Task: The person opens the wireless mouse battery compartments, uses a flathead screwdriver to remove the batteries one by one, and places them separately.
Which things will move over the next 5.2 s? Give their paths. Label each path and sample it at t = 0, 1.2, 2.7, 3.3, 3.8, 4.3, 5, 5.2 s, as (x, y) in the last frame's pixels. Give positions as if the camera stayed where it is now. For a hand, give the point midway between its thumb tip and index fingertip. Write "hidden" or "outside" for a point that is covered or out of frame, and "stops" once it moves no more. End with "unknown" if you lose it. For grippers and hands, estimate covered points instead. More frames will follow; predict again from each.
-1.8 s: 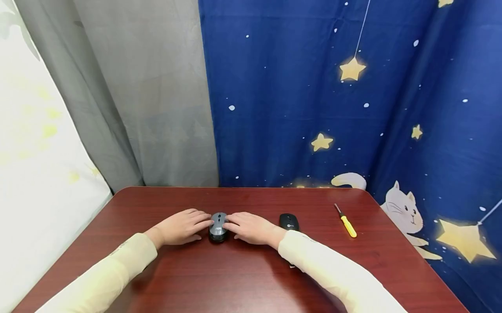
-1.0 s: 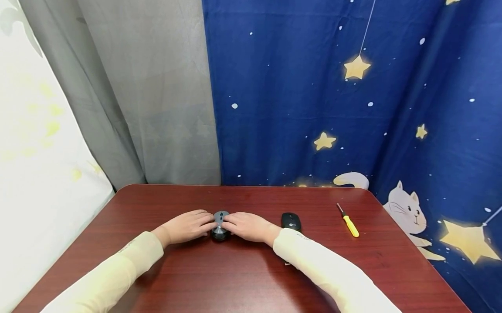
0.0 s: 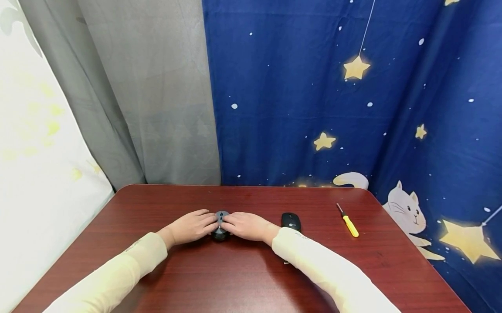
gray and black wireless mouse: (221, 226) (226, 221) (235, 231) (239, 237) (241, 242) (242, 243) stops
black plastic battery cover: hidden hidden (237, 216) (242, 221) (244, 225) stops
left hand: (211, 229) (216, 219) (226, 218) (230, 223) (233, 233) (235, 235) stops
right hand: (220, 229) (227, 220) (239, 219) (243, 224) (246, 226) (241, 228) stops

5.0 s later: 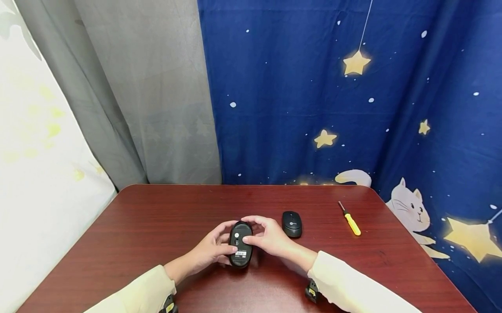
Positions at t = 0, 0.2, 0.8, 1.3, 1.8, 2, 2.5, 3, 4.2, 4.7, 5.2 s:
gray and black wireless mouse: (241, 245) (241, 245) (240, 245) (240, 246) (238, 247) (238, 247) (235, 247) (233, 247) stops
black plastic battery cover: (244, 228) (244, 226) (243, 223) (244, 216) (246, 207) (247, 204) (243, 199) (241, 204) (238, 213) stops
blue and yellow battery: hidden hidden (246, 243) (244, 241) (243, 240) (242, 240) (240, 240) (238, 239) stops
left hand: (233, 237) (233, 238) (232, 238) (232, 238) (230, 238) (229, 238) (227, 238) (225, 237) stops
right hand: (238, 230) (238, 230) (238, 224) (241, 220) (245, 208) (246, 204) (243, 199) (240, 206) (236, 214) stops

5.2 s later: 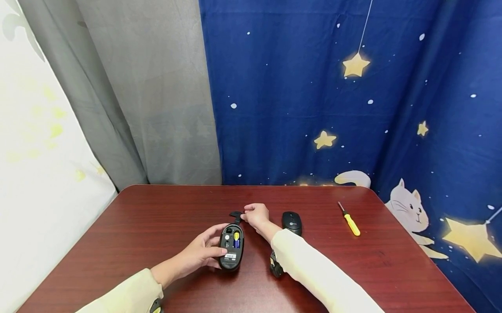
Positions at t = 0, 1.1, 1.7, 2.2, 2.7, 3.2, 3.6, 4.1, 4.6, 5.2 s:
yellow-handled flathead screwdriver: (349, 220) (349, 220) (349, 220) (349, 220) (349, 220) (350, 219) (350, 218) (351, 219) (351, 213) (343, 201)
right hand: (238, 213) (274, 194) (316, 196) (348, 206) (351, 217) (349, 221) (348, 223) (349, 224) (349, 218) (346, 202)

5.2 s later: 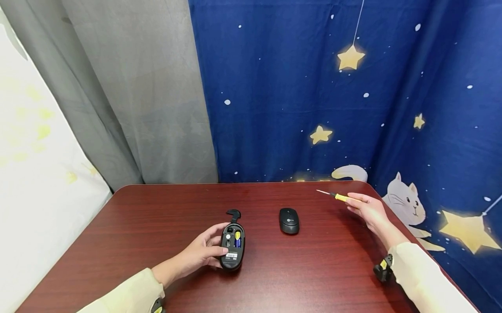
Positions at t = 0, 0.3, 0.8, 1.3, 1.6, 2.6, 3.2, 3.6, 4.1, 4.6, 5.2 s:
yellow-handled flathead screwdriver: (339, 197) (334, 196) (327, 196) (307, 197) (297, 197) (258, 204) (247, 212) (247, 215) (249, 210) (253, 205) (252, 202)
right hand: (342, 198) (340, 193) (330, 189) (309, 185) (298, 184) (257, 191) (244, 203) (243, 208) (244, 199) (249, 193) (250, 189)

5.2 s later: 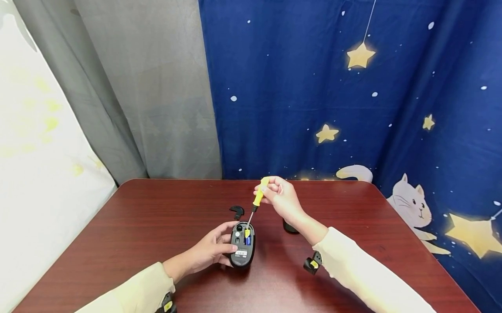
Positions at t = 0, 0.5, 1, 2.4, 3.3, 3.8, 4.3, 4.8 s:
yellow-handled flathead screwdriver: (257, 200) (254, 211) (255, 205) (259, 206) (271, 194) (289, 193) (314, 195) (331, 202)
right hand: (255, 187) (250, 200) (251, 191) (256, 195) (271, 180) (290, 179) (315, 182) (328, 190)

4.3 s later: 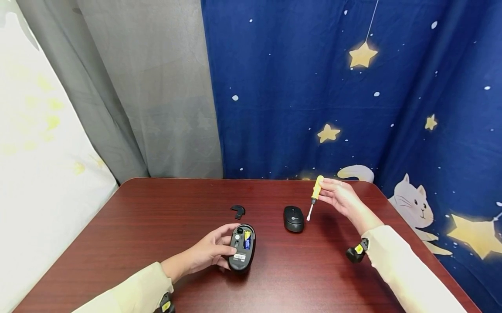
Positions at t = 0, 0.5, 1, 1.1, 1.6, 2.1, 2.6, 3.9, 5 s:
yellow-handled flathead screwdriver: (315, 195) (333, 202) (336, 212) (336, 213) stops
right hand: (316, 182) (329, 190) (332, 201) (333, 203) (333, 208) (332, 209) (331, 210) (324, 197) (257, 218)

